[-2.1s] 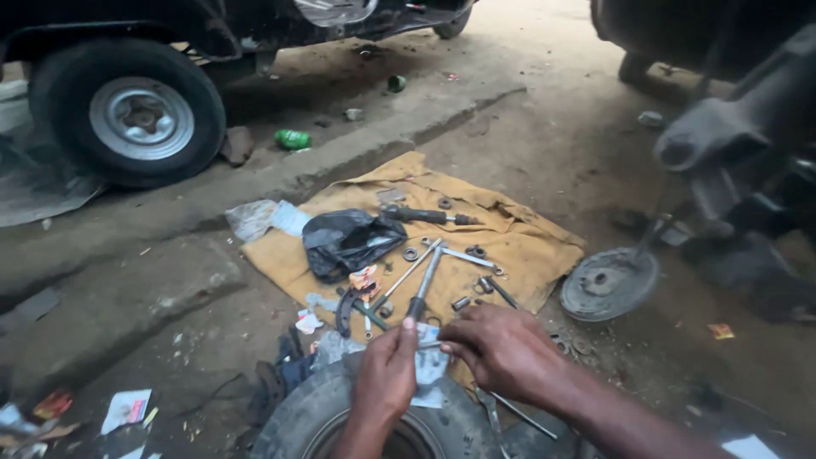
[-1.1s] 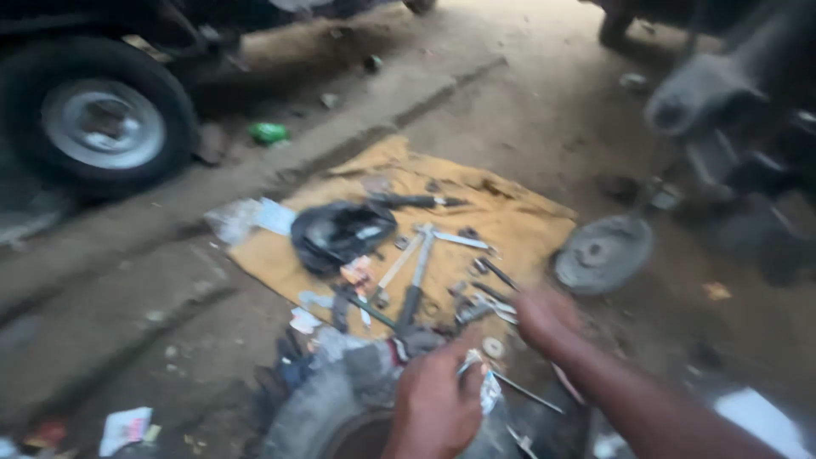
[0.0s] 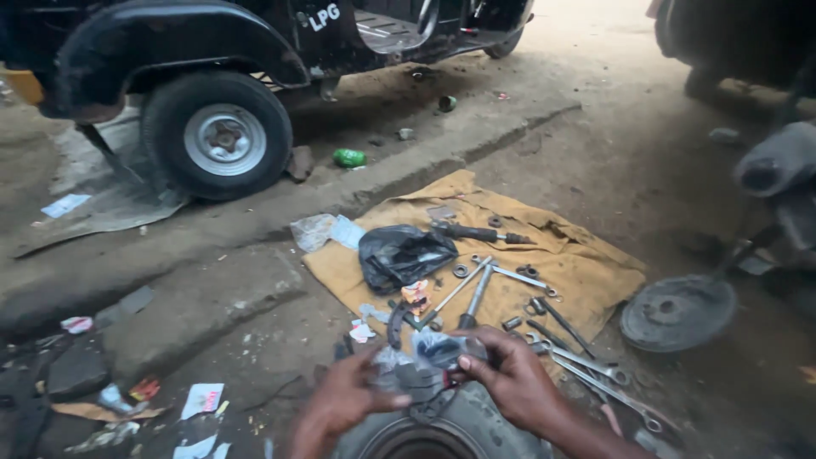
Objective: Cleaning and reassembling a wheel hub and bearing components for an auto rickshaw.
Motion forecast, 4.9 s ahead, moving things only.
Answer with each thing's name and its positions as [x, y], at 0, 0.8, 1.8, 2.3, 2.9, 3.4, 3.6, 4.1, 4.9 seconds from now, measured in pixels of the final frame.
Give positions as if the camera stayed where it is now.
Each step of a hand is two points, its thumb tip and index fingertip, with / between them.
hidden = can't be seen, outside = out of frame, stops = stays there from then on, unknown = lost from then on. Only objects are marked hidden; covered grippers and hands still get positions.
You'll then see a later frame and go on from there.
small clear-blue plastic packet: [440, 347] [437, 346] [521, 365] stops
round wheel bearing: [442, 351] hidden [519, 366] outside outside outside outside outside outside
grey glove with red stripe: [408, 376] [430, 383] [447, 374] [431, 380] [432, 369] stops
left hand: [404, 402]/[389, 342] [428, 371]/[428, 347] [425, 406]/[419, 374] [391, 418]/[384, 389] outside/[398, 456] outside outside outside outside
right hand: [457, 362]/[443, 344] [457, 364]/[454, 339] [529, 368]/[531, 359] outside outside outside [451, 438]/[454, 424] outside unknown

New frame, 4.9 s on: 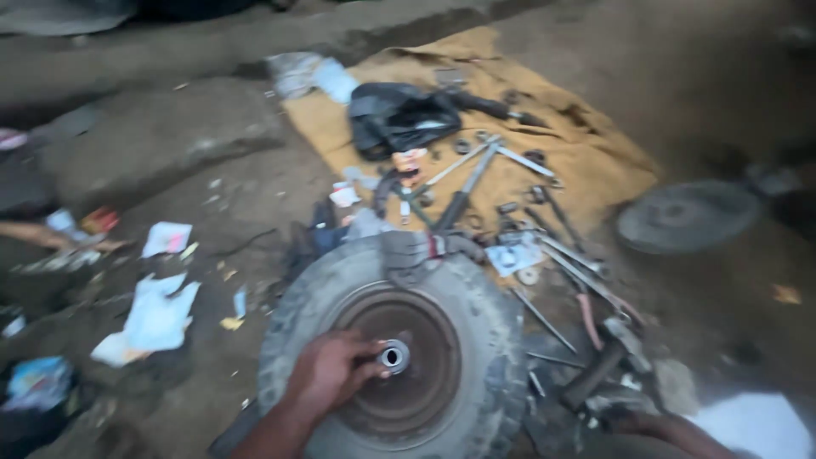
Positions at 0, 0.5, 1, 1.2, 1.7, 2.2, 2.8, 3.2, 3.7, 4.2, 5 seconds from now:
hammer with shiny head: hidden [613, 257] [421, 343] [414, 316] [374, 321] [400, 330] [403, 372] [398, 375] [399, 342] [414, 374] [414, 348]
left hand: [384, 375]/[384, 345] [376, 348]/[380, 328] [321, 245]/[327, 253] [377, 367]/[357, 349] [384, 365]/[377, 360] [388, 367]/[378, 355] [375, 355]/[367, 352] [365, 343]/[374, 334] [384, 359]/[380, 350] [384, 351]/[370, 345] [387, 347]/[380, 358]

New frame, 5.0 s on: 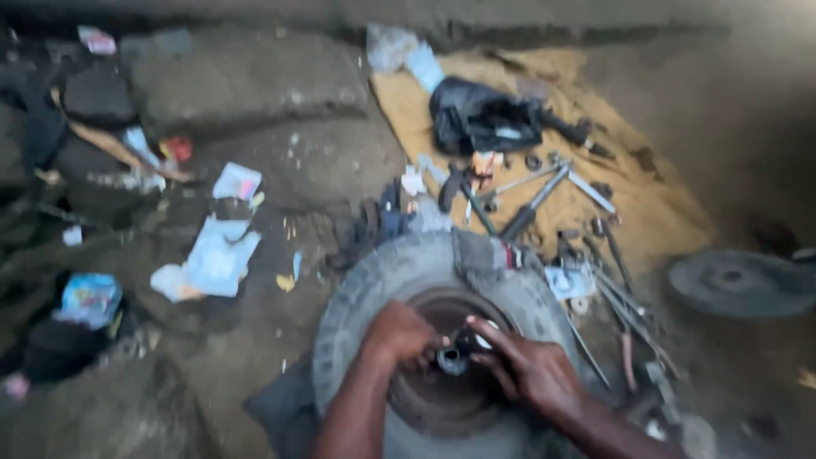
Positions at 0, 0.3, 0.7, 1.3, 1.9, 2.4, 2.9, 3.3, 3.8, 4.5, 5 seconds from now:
wheel with tyre: [450, 357] [450, 357] [450, 357] [450, 357] [439, 342] [445, 340] [363, 336] [358, 333] [309, 312] [472, 333] [423, 353]
round wheel bearing: [451, 358] [450, 345] [449, 347] [449, 347] [433, 352] [422, 340] hidden hidden hidden hidden hidden
hammer with shiny head: [478, 343] [475, 352] [658, 356] hidden hidden hidden hidden hidden hidden [661, 446] [661, 446]
left hand: [441, 336]/[430, 344] [418, 353]/[426, 346] [463, 362]/[432, 338] [370, 290]/[340, 258] [404, 300]/[347, 262] [380, 297]/[328, 278] [456, 355]/[371, 208] [412, 347]/[304, 228] [421, 403]/[312, 308] unknown
right hand: [482, 357]/[469, 311] [482, 367]/[472, 322] [663, 376]/[642, 325] [637, 343]/[638, 342] [543, 345]/[531, 348] [582, 348]/[571, 354] [480, 301]/[441, 277] [408, 298]/[386, 311] [355, 322]/[356, 310] [486, 331]/[509, 318] [430, 365]/[447, 337]

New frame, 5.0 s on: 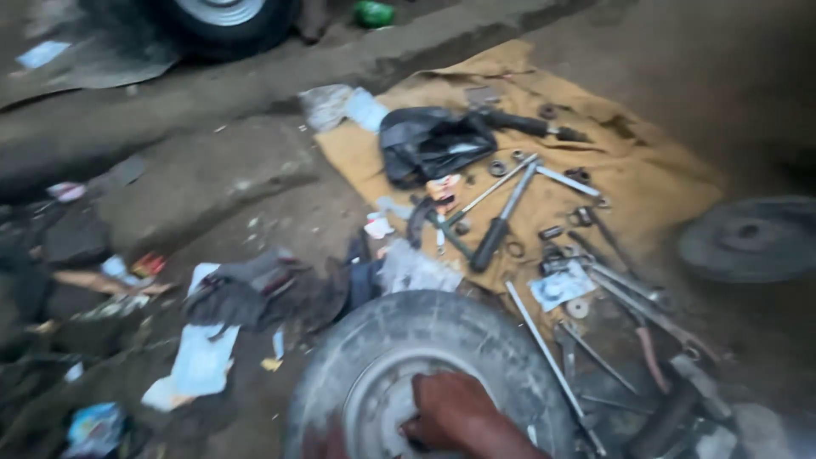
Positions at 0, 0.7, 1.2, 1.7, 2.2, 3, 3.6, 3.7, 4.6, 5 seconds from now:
wheel with tyre: [427, 402] [411, 352] [428, 336] [432, 365] stops
thin dark metal ring: [515, 249] [515, 249] [533, 226] hidden hidden [592, 298] hidden hidden hidden hidden
pale grey-green rag: hidden hidden hidden outside [654, 420] [543, 306] [477, 270] [470, 267] [446, 254] [386, 318]
left hand: [380, 458]/[349, 423] [555, 360]/[536, 332] [555, 344]/[542, 313] [561, 330]/[555, 324] [494, 325]/[488, 282] [583, 313]/[576, 286] [497, 258]/[485, 253] [472, 253]/[461, 246] [457, 247]/[447, 237] [409, 316]/[369, 303]
right hand: [407, 428]/[425, 390] [557, 256]/[565, 244] [537, 228]/[536, 223] outside unknown

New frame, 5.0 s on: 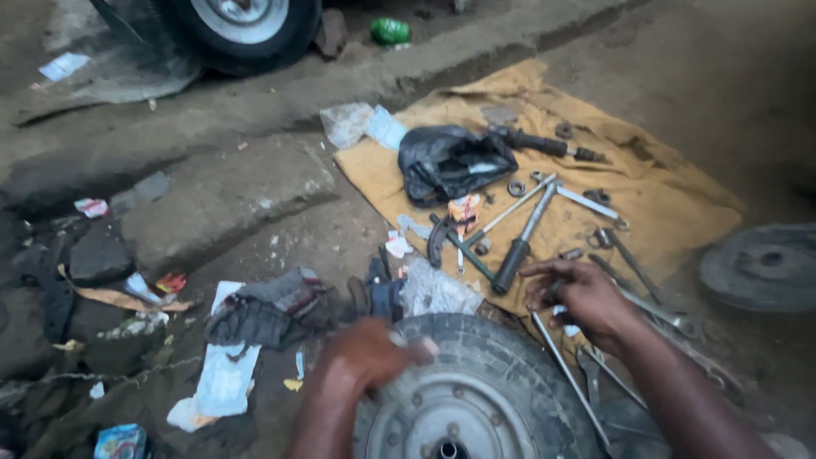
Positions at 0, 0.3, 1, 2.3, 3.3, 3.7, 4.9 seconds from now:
wheel with tyre: [453, 414] [453, 414] [445, 386] [426, 356] stops
pale grey-green rag: [398, 342] [419, 426] [400, 385] [419, 382] [419, 382] hidden hidden
dark blue cloth: [385, 291] [385, 291] [385, 291] [381, 292] [383, 281] [392, 246] [338, 235]
metal spacer sleeve: hidden hidden hidden hidden [378, 245] [381, 201] [347, 219]
left hand: [424, 347]/[383, 330] [407, 401]/[391, 382] [388, 349]/[366, 334] [386, 341]/[364, 331] [386, 347]/[361, 339] [368, 286]/[364, 281] [341, 252]/[323, 233]
right hand: [545, 291]/[526, 276] [509, 353]/[495, 347] [435, 326]/[431, 317] [377, 304]/[402, 296] [398, 265]/[406, 249] [407, 222]/[419, 204] [391, 216]/[382, 217]

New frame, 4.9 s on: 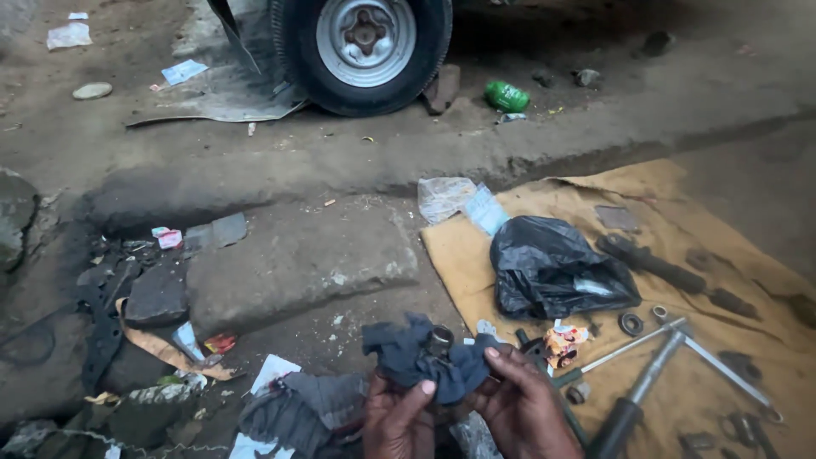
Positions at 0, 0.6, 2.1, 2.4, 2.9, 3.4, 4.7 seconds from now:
dark blue cloth: [425, 360] [437, 360] [426, 390] [413, 382] [415, 351] [413, 355] [446, 382]
metal spacer sleeve: [440, 342] [470, 349] [458, 384] [448, 375] [468, 346] [448, 362] [476, 382]
left hand: [424, 385]/[407, 348] [458, 394]/[441, 367] [414, 376]/[402, 365] [378, 359]/[380, 359] [370, 355]/[411, 347] [440, 381]/[427, 381] [462, 401]/[457, 386]
right hand: [497, 356]/[484, 352] [486, 367]/[484, 348] [456, 405]/[462, 378] [463, 392]/[466, 366] [499, 349]/[486, 342] [475, 368]/[461, 368] [480, 397]/[480, 381]

